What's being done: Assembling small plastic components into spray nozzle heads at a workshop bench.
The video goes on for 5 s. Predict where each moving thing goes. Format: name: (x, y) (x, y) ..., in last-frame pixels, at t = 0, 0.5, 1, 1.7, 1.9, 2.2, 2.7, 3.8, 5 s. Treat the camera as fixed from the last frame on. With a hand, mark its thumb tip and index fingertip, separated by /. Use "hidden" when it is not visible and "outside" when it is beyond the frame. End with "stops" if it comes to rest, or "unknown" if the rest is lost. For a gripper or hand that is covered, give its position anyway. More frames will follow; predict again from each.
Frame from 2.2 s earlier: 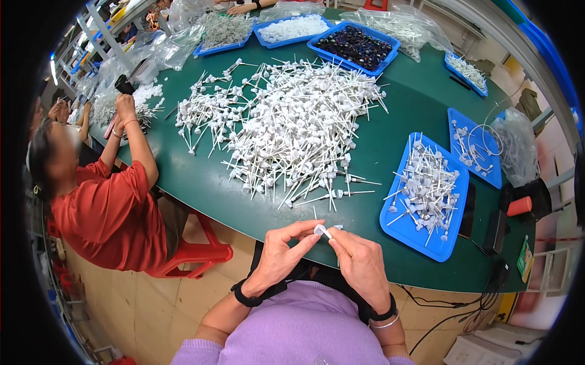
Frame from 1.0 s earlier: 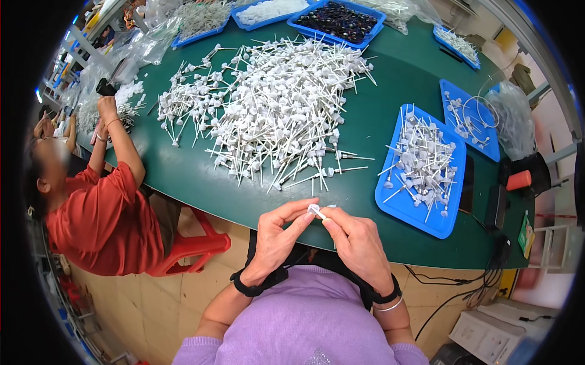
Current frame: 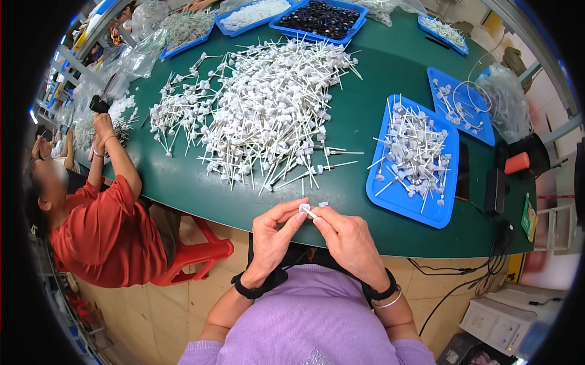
white-tipped tweezers: (314, 215) (313, 217) (312, 219) (314, 213) (313, 213) (313, 213) (315, 214) (313, 213) (344, 213)
left hand: (303, 216)/(304, 199) (302, 216)/(304, 199) (298, 216)/(299, 200) (303, 215)/(299, 200) (304, 215)/(299, 199) (303, 216)/(299, 200) (301, 214)/(300, 200) (298, 214)/(299, 200) (297, 201)/(299, 194)
right hand: (317, 220)/(314, 211) (316, 219)/(313, 213) (314, 221)/(307, 223) (315, 221)/(319, 211) (316, 222)/(319, 211) (318, 221)/(318, 212) (318, 217)/(312, 210) (318, 217)/(313, 209) (348, 222)/(349, 213)

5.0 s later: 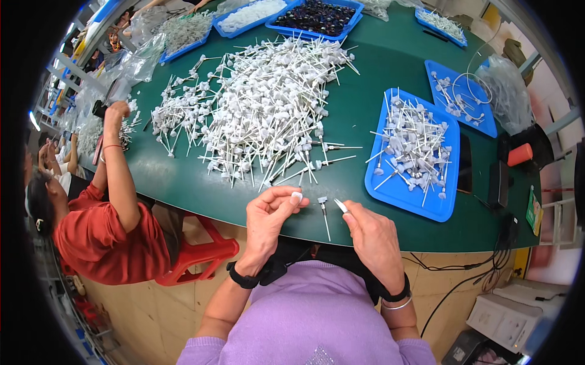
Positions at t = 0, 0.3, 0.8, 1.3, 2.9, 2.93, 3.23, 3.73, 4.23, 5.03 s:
white-tipped tweezers: (343, 207) (359, 213) (365, 210) (360, 205) (313, 214) (313, 213) (314, 211) (319, 210) (318, 207) (309, 211)
white spray nozzle with tube: (296, 196) (355, 163) hidden hidden hidden hidden hidden hidden hidden hidden
white spray nozzle with tube: (323, 203) (323, 203) (323, 203) (307, 202) (296, 207) (297, 206) (294, 206) (297, 207) (297, 200) (290, 203)
left hand: (296, 196)/(298, 190) (354, 172)/(354, 161) (329, 204)/(319, 195) (318, 200)/(312, 194) (302, 212)/(308, 198) (304, 213)/(309, 198) (302, 214)/(306, 199) (309, 214)/(311, 199) (308, 207)/(310, 196) (297, 214)/(298, 200)
right hand: (347, 217)/(348, 208) (363, 223)/(365, 213) (370, 220)/(367, 209) (364, 213)/(360, 203) (317, 221)/(312, 205) (317, 220)/(312, 205) (318, 222)/(314, 207) (325, 217)/(319, 204) (324, 212)/(319, 199) (316, 221)/(310, 205)

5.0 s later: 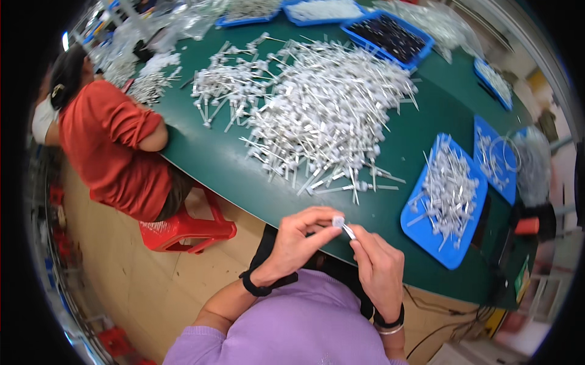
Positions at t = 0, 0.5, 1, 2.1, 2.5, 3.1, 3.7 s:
left hand: (334, 231)/(339, 218) (335, 237)/(342, 221) (335, 236)/(342, 221) (335, 229)/(340, 215) (334, 225)/(341, 212) (334, 219)/(339, 209) (335, 220)/(339, 210)
right hand: (353, 244)/(353, 227) (350, 246)/(353, 230) (349, 246)/(352, 230) (349, 236)/(342, 225) (346, 235)/(334, 231) (348, 238)/(351, 223) (350, 235)/(350, 222)

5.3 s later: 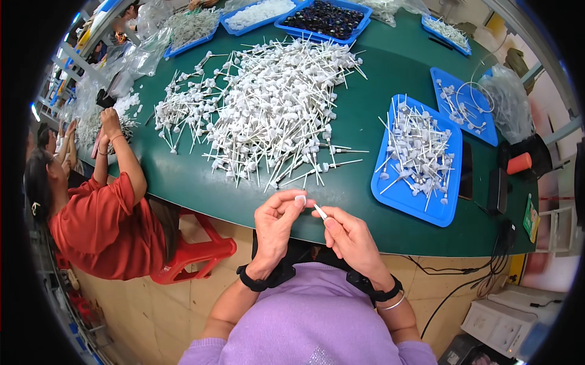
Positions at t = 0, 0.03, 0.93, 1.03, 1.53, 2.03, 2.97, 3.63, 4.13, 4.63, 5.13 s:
white-tipped tweezers: (322, 213) (322, 212) (366, 221) (375, 221) (354, 219) (351, 204) (314, 210) stops
white spray nozzle with tube: (318, 169) (318, 169) (317, 170) (317, 170) (317, 170) (321, 189) (305, 208) stops
left hand: (300, 199)/(304, 191) (300, 200)/(304, 192) (383, 160)/(385, 139) (352, 142)/(354, 129) (318, 160)/(300, 163) (308, 198)/(304, 192) (301, 217)/(305, 204) stops
right hand: (326, 219)/(314, 214) (326, 219)/(314, 213) (368, 229)/(360, 219) (375, 229)/(367, 218) (356, 226)/(350, 216) (349, 214)/(346, 200) (319, 220)/(317, 204) (327, 225)/(314, 204) (327, 226)/(314, 203) (327, 225)/(315, 203) (322, 224)/(314, 204)

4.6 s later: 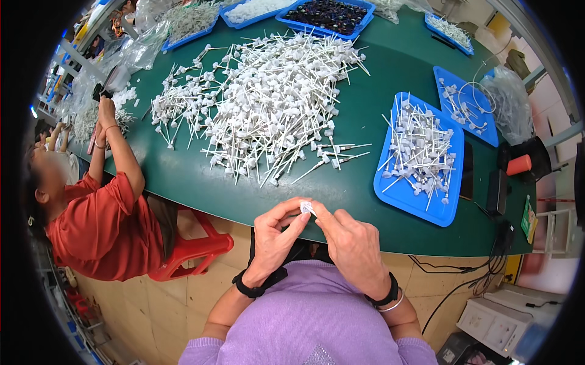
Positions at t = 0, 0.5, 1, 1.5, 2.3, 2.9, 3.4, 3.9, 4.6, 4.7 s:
white-tipped tweezers: (314, 212) (313, 212) (314, 213) (312, 216) (313, 210) (314, 206) (314, 206) (315, 208) (323, 209) (332, 211)
left hand: (305, 216)/(307, 201) (305, 217)/(306, 201) (302, 218)/(304, 202) (301, 216)/(305, 202) (299, 206)/(303, 191) (304, 206)/(299, 192) (305, 206)/(301, 193) (304, 206)/(307, 194) (300, 201)/(303, 192) (300, 200)/(305, 192)
right hand: (328, 225)/(316, 202) (323, 223)/(316, 203) (321, 223)/(317, 207) (316, 222)/(309, 218) (317, 218)/(313, 204) (317, 217)/(319, 201) (320, 217)/(317, 201) (320, 213)/(308, 211) (329, 215)/(317, 212) (337, 216)/(326, 213)

